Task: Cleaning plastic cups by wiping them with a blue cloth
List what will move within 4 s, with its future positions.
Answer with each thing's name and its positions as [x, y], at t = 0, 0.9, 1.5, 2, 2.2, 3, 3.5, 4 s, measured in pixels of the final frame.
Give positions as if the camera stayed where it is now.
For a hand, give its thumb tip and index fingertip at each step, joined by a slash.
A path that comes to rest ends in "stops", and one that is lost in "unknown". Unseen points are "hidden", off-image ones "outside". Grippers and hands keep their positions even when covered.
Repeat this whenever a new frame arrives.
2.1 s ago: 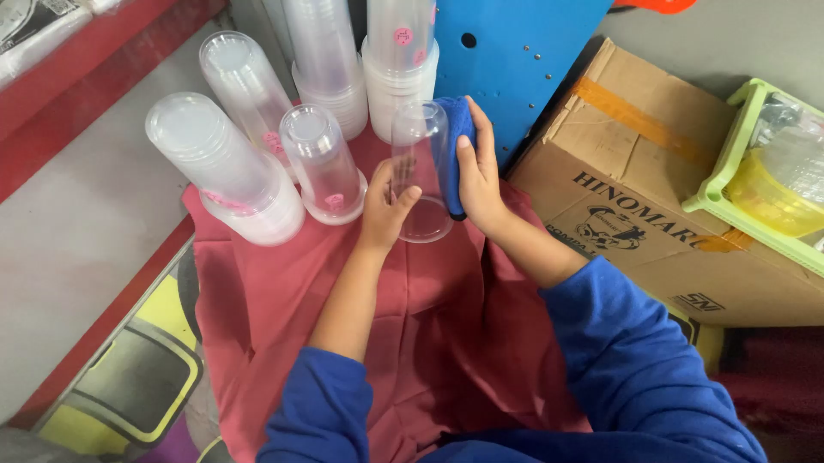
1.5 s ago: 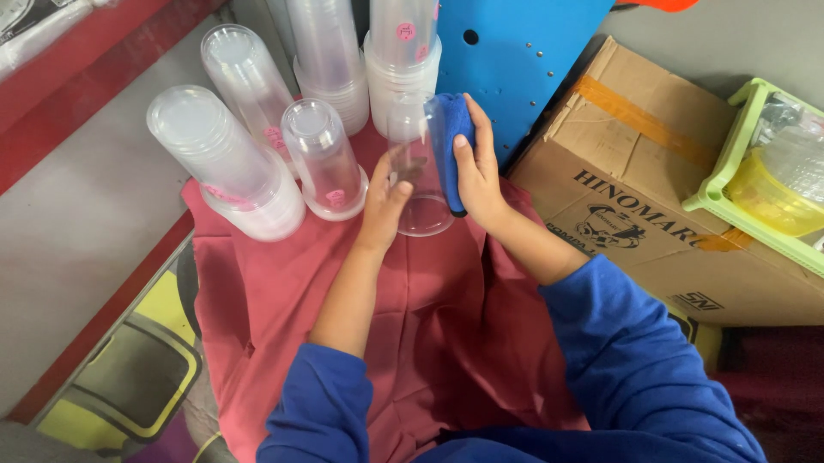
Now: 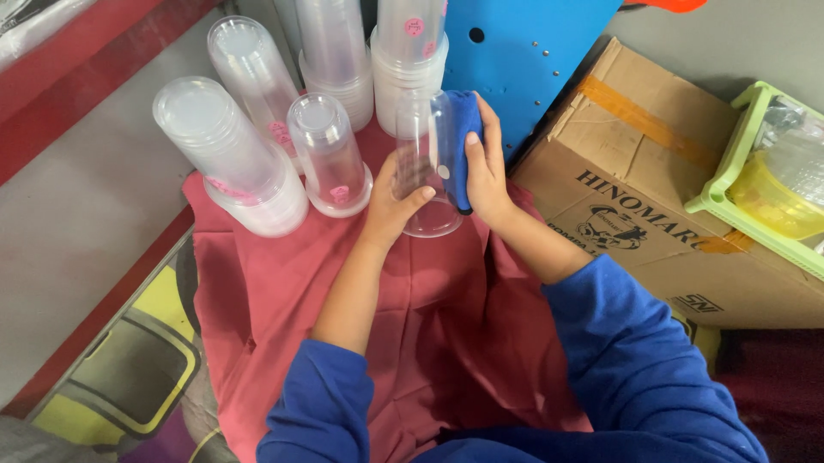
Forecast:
left hand: [439, 190]/[415, 143] [448, 189]/[407, 139] [434, 181]/[396, 137] [441, 187]/[413, 145] [439, 183]/[402, 140] [438, 184]/[410, 143] [432, 173]/[406, 136] [444, 189]/[410, 136]

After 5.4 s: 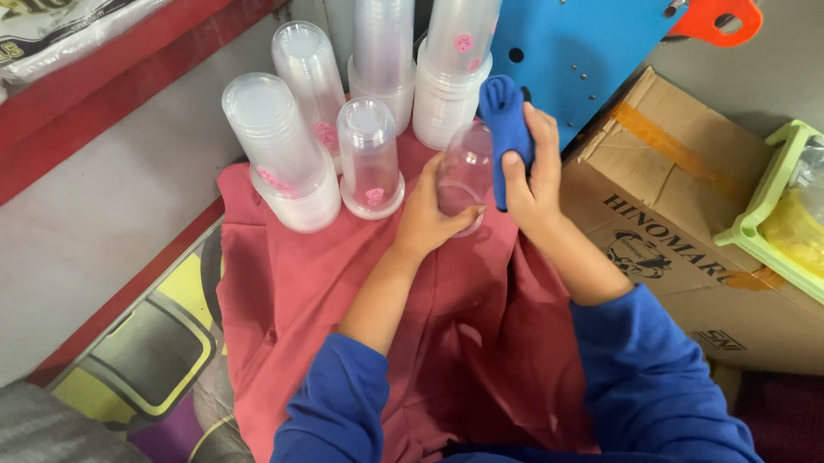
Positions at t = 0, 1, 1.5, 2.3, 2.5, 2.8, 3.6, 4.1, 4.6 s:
clear plastic cup: [466, 175] [460, 176] [457, 179] [461, 175] [460, 168] [459, 165] [449, 164] [461, 172] [456, 172]
folded blue cloth: [507, 135] [493, 147] [489, 158] [495, 156] [500, 154] [502, 151] [493, 155] stops
left hand: [485, 209]/[449, 148] [478, 202]/[442, 149] [453, 187]/[438, 151] [467, 193]/[445, 155] [451, 178]/[424, 137] [440, 174]/[428, 140] [454, 178]/[427, 142] [476, 199]/[445, 148] [462, 188]/[438, 143]
right hand: [505, 153]/[526, 105] [502, 141]/[500, 113] [501, 148]/[497, 118] [503, 147]/[507, 119] [509, 147]/[516, 117] [509, 151]/[525, 117] [495, 156]/[515, 119] stops

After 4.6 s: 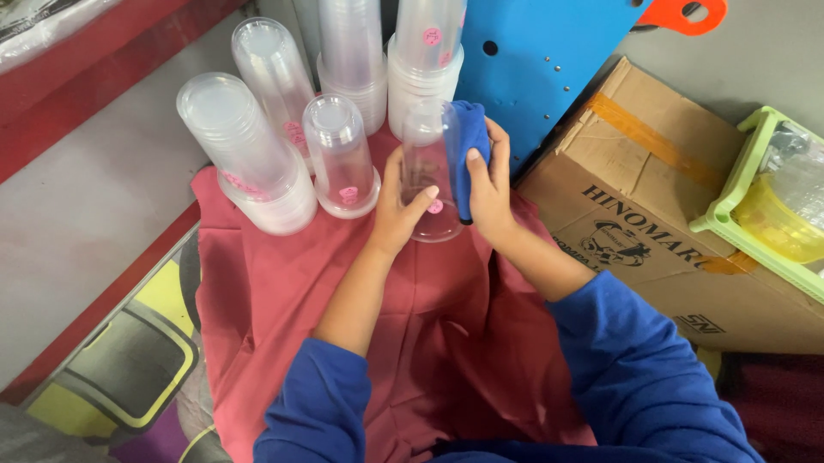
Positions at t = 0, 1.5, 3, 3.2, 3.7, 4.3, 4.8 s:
folded blue cloth: [469, 153] [475, 143] [469, 144] [482, 136] [462, 148] [464, 150] [472, 138]
left hand: [438, 184]/[411, 140] [450, 195]/[417, 147] [444, 182]/[410, 129] [438, 180]/[414, 141] [420, 174]/[403, 136] [420, 175]/[403, 144] [412, 170]/[395, 135]
right hand: [475, 147]/[484, 115] [482, 154]/[493, 118] [480, 146]/[478, 119] [489, 158]/[503, 118] [466, 150]/[472, 120] [461, 166]/[479, 134] [463, 157]/[500, 115]

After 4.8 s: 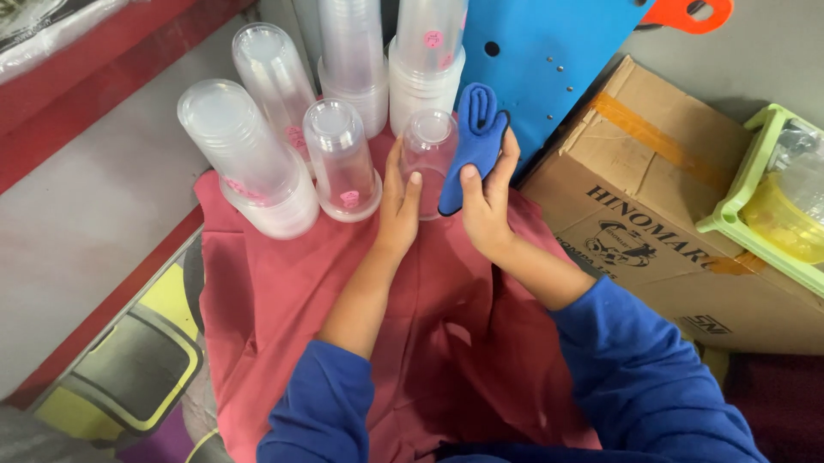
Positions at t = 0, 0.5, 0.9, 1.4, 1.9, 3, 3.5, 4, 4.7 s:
clear plastic cup: [429, 162] [427, 157] [435, 157] [432, 154] [440, 157] [425, 181] [427, 177] [429, 178] [431, 182]
folded blue cloth: [475, 141] [462, 156] [476, 142] [471, 147] [480, 142] [460, 147] [464, 153] [471, 158] [471, 162]
left hand: [415, 174]/[398, 138] [420, 173]/[396, 137] [443, 186]/[409, 141] [428, 180]/[407, 145] [432, 184]/[412, 148] [433, 188]/[415, 165] [434, 184]/[419, 166] stops
right hand: [466, 161]/[504, 118] [444, 169]/[481, 133] [468, 160]/[502, 127] [461, 160]/[479, 134] [483, 144]/[490, 122] [472, 162]/[504, 118] [484, 148]/[476, 136] [494, 152]/[489, 144] [475, 145]/[472, 144]

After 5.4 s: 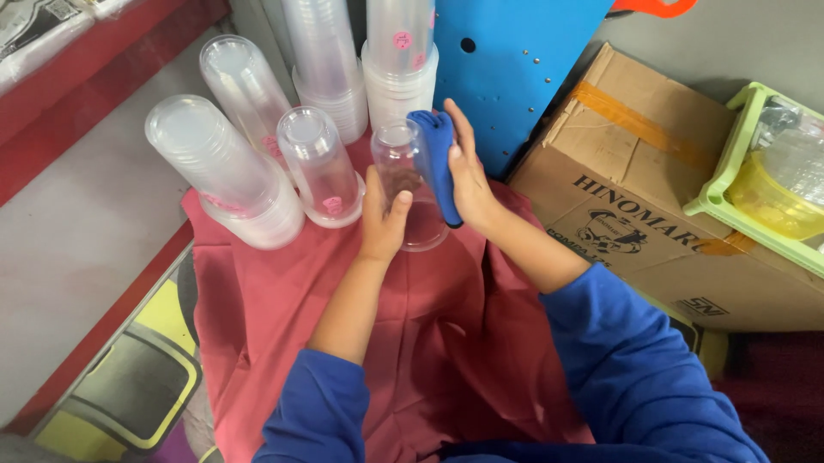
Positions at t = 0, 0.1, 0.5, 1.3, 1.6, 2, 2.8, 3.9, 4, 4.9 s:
clear plastic cup: [408, 184] [412, 185] [403, 180] [411, 182] [406, 179] [418, 180] [419, 178] [428, 177] [430, 178] [432, 187]
folded blue cloth: [438, 162] [440, 163] [438, 163] [449, 164] [443, 164] [454, 161] [462, 154] [463, 154] [464, 154] [472, 143]
left hand: [408, 187]/[396, 163] [413, 188]/[406, 170] [400, 202]/[376, 147] [393, 188]/[389, 151] [388, 187]/[386, 149] [400, 184]/[399, 150] [433, 199]/[389, 172] [430, 196]/[399, 147] [438, 197]/[399, 145] [454, 210]/[414, 152]
right hand: [454, 146]/[451, 102] [457, 146]/[440, 106] [461, 156]/[445, 118] [474, 154]/[456, 115] [463, 166]/[453, 121] [477, 144]/[460, 113] [483, 155]/[475, 110] [483, 137]/[475, 107] [483, 137]/[473, 109] [498, 141]/[486, 95]

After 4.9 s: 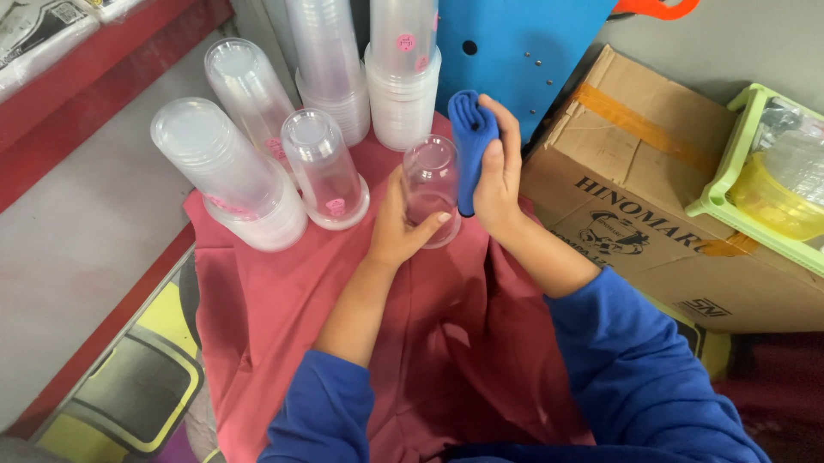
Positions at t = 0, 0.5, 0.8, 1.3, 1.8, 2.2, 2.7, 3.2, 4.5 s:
clear plastic cup: [431, 189] [423, 184] [418, 180] [429, 175] [417, 185] [423, 181] [413, 180] stops
folded blue cloth: [471, 145] [453, 163] [456, 156] [460, 160] [452, 160] [450, 162] [450, 156] [447, 169] [454, 160]
left hand: [454, 212]/[414, 154] [431, 195]/[404, 150] [430, 194]/[395, 147] [433, 194]/[400, 152] [435, 203]/[398, 170] [423, 191]/[398, 146] [424, 188]/[394, 152] [421, 187]/[389, 146] [408, 186]/[377, 143]
right hand: [498, 143]/[485, 97] [471, 137]/[455, 112] [475, 161]/[474, 116] [475, 132]/[473, 107] [462, 177]/[468, 126] [465, 137]/[451, 110] [467, 166]/[472, 119] [452, 140]/[439, 114] [466, 152]/[474, 112]

